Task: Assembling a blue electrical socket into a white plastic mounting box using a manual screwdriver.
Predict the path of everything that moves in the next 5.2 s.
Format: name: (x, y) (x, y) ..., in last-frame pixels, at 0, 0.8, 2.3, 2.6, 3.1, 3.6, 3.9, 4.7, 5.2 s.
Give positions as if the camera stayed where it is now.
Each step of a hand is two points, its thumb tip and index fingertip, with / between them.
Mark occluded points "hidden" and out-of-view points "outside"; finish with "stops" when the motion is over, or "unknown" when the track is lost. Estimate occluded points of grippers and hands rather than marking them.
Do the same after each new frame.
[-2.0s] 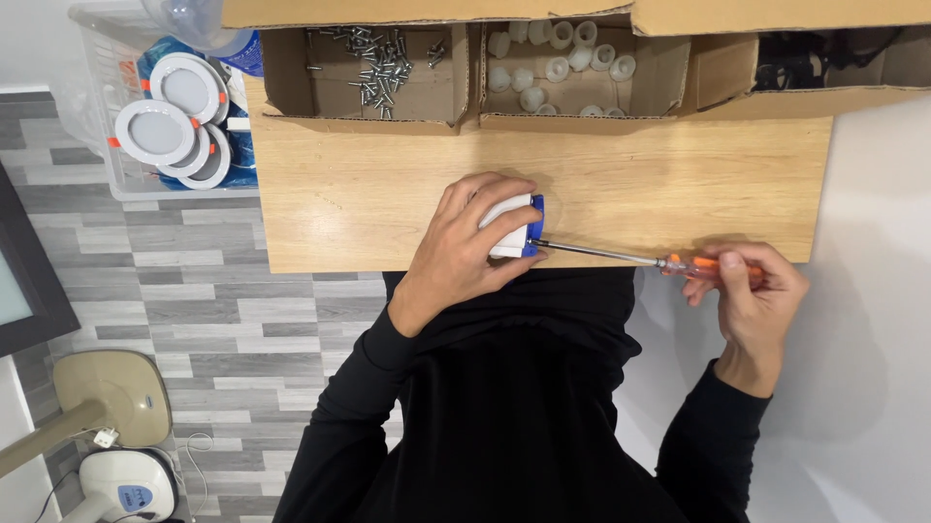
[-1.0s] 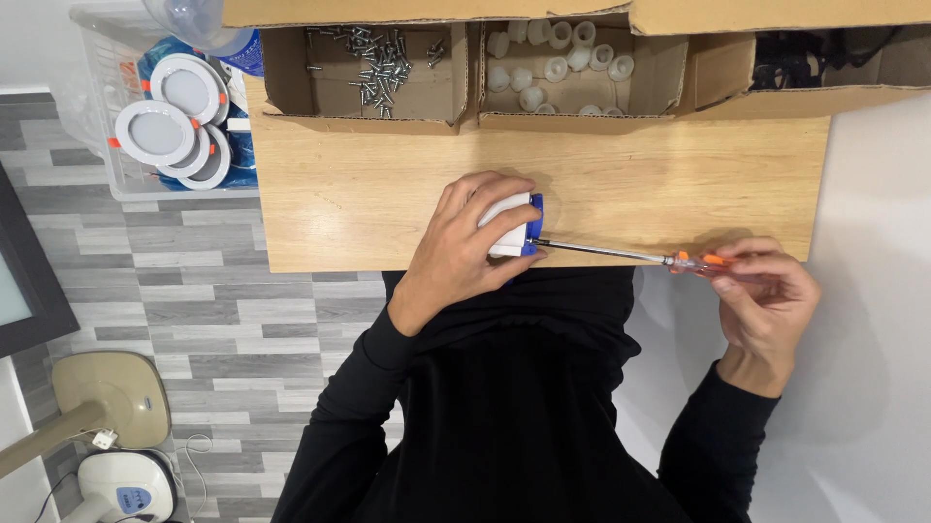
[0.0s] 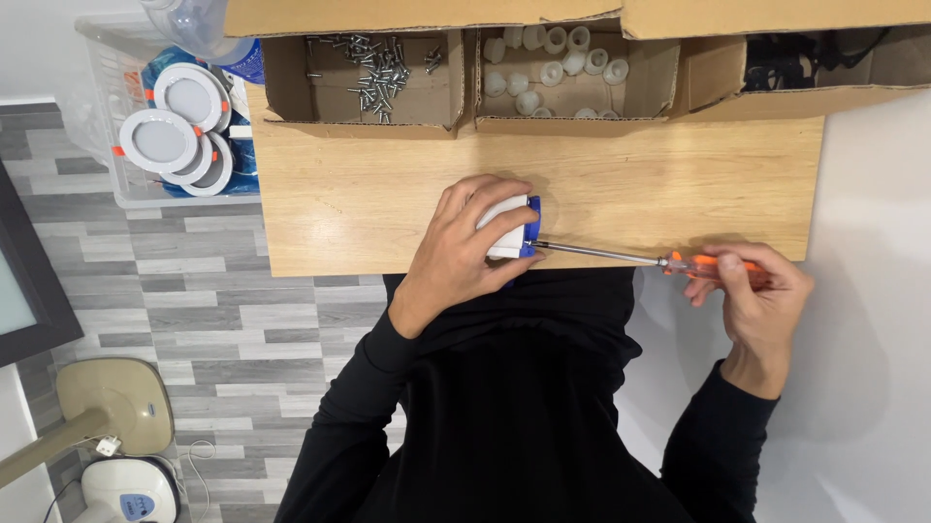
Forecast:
orange-handled screwdriver: (660, 261) (660, 263) (692, 266) (705, 254) (691, 258) (688, 262) (684, 263) (672, 269) (672, 274)
small silver screw: (529, 244) (529, 244) (432, 134) hidden hidden hidden hidden hidden hidden
left hand: (547, 252)/(535, 216) (546, 252)/(534, 216) (442, 141)/(416, 138) (430, 135)/(405, 143) (549, 260)/(522, 198) (547, 256)/(527, 212) (548, 263)/(530, 230) (545, 266)/(537, 241) (544, 266)/(542, 239)
right hand: (721, 253)/(707, 253) (712, 268)/(708, 257) (745, 292)/(764, 287) (761, 288)/(770, 272) (788, 262)/(770, 258) (784, 265)/(766, 263) (779, 267)/(763, 263) (763, 275)/(751, 268) (762, 277)/(740, 270)

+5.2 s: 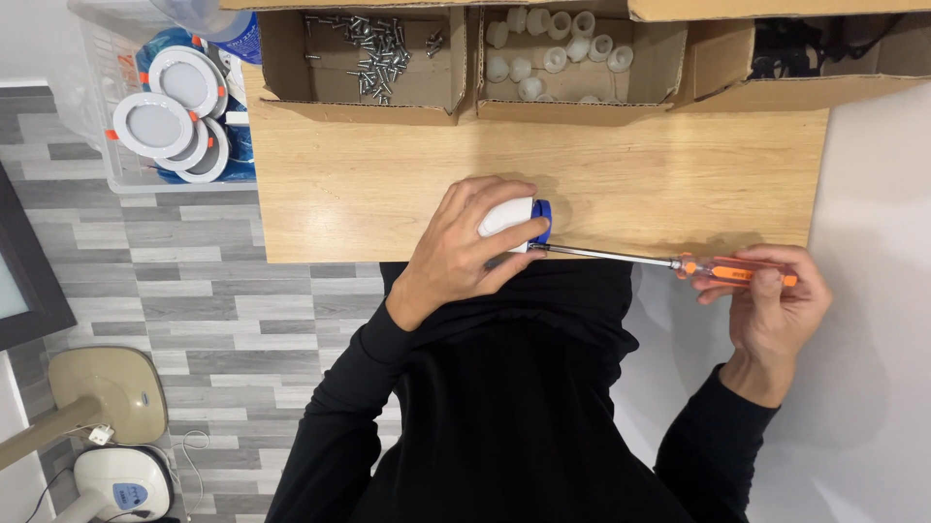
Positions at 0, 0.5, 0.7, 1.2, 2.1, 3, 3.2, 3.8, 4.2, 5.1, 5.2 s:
left hand: (545, 252)/(544, 224) (544, 251)/(546, 224) (543, 251)/(546, 224) (542, 248)/(546, 223) (543, 247)/(545, 223) (545, 247)/(546, 222) (544, 248)/(545, 222) (544, 247)/(546, 222) (545, 249)/(546, 221) (527, 242)/(546, 219) (526, 242)/(545, 219)
right hand: (765, 266)/(742, 259) (728, 280)/(743, 264) (725, 289)/(743, 271) (713, 277)/(724, 265) (727, 284)/(729, 263) (728, 254)/(711, 259) (723, 275)/(733, 266) (719, 275)/(721, 264) (748, 257)/(718, 246) (724, 265)/(728, 252) (723, 271)/(737, 258)

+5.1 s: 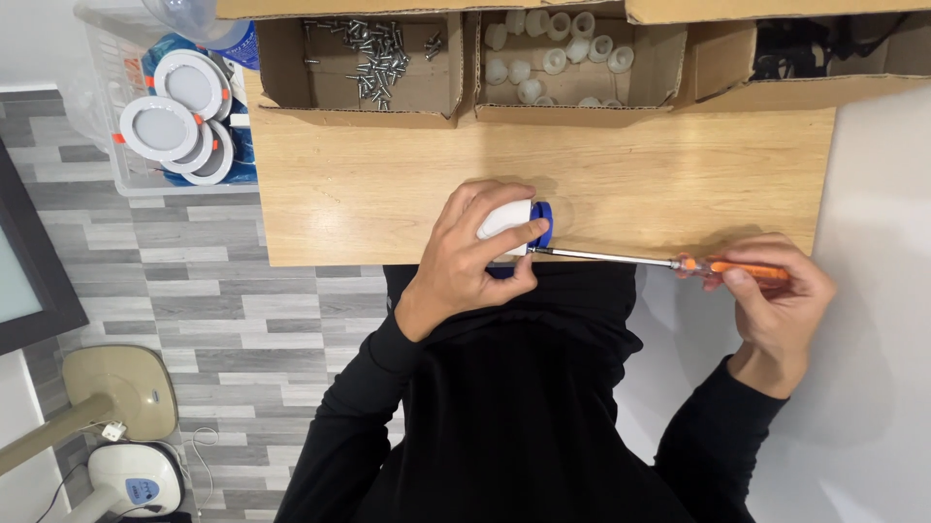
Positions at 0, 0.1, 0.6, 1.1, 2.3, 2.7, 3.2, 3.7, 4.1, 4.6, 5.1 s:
orange-handled screwdriver: (672, 263) (673, 261) (674, 261) (673, 265) (706, 252) (708, 258) (687, 256) (672, 253) (669, 250) (667, 246) (661, 253)
left hand: (527, 246)/(545, 223) (526, 246)/(544, 224) (528, 246)/(544, 224) (532, 243)/(554, 224) (511, 212)/(497, 180) (554, 259)/(530, 197) (550, 245)/(537, 214) (546, 242)/(540, 213) (541, 242)/(549, 212) stops
right hand: (727, 267)/(732, 255) (727, 274)/(741, 261) (731, 278)/(739, 252) (710, 291)/(731, 282) (743, 294)/(772, 279) (793, 279)/(793, 263) (767, 275)/(769, 262) (748, 269)/(751, 256) (740, 252)/(737, 246) (724, 266)/(736, 246) (723, 251)/(715, 230)

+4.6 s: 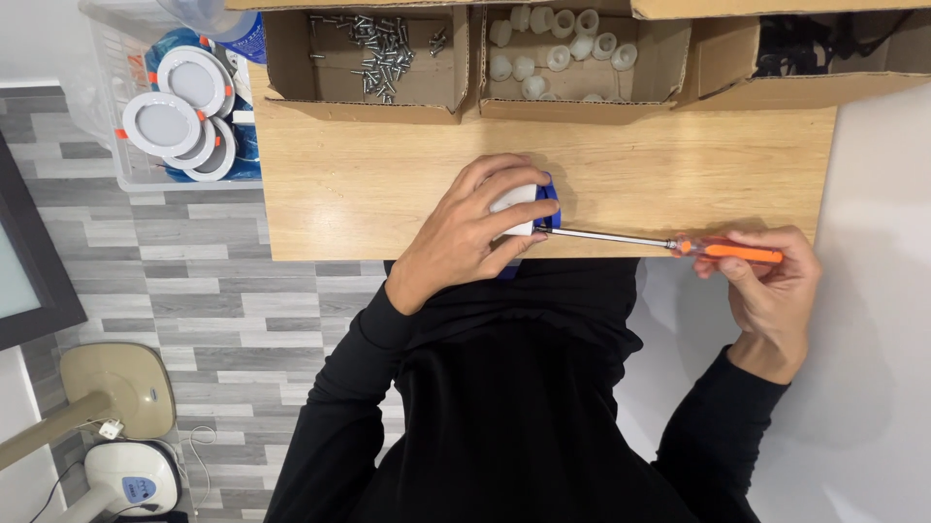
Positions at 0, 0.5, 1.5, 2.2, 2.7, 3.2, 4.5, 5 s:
right hand: (727, 264)/(738, 244) (725, 249)/(717, 229) (722, 270)/(739, 250) (719, 265)/(738, 246) (726, 257)/(740, 241) (732, 242)/(724, 243) (724, 267)/(745, 255) (730, 256)/(743, 240)

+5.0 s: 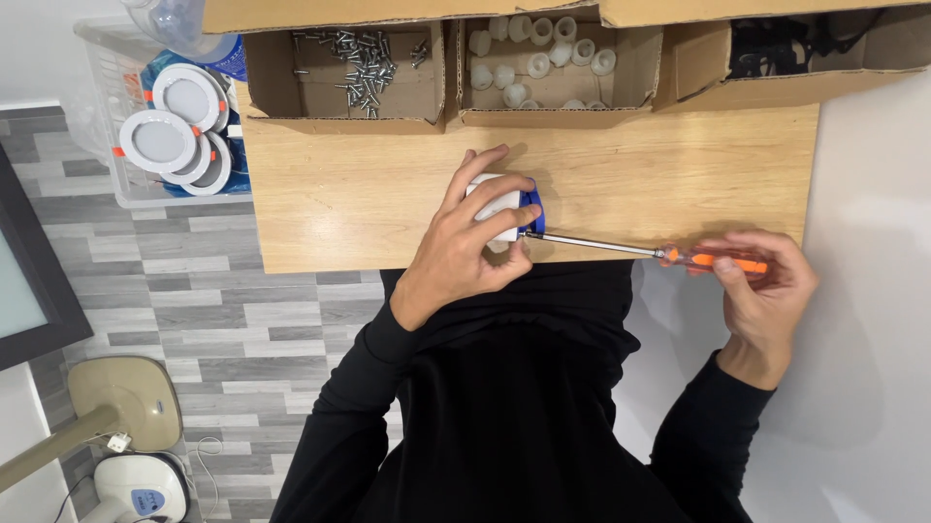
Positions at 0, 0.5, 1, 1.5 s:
orange-handled screwdriver: (656, 253) (662, 251) (665, 253) (677, 257)
right hand: (718, 257)/(731, 239) (713, 273)/(737, 256) (729, 271)/(733, 258) (744, 283)/(750, 273)

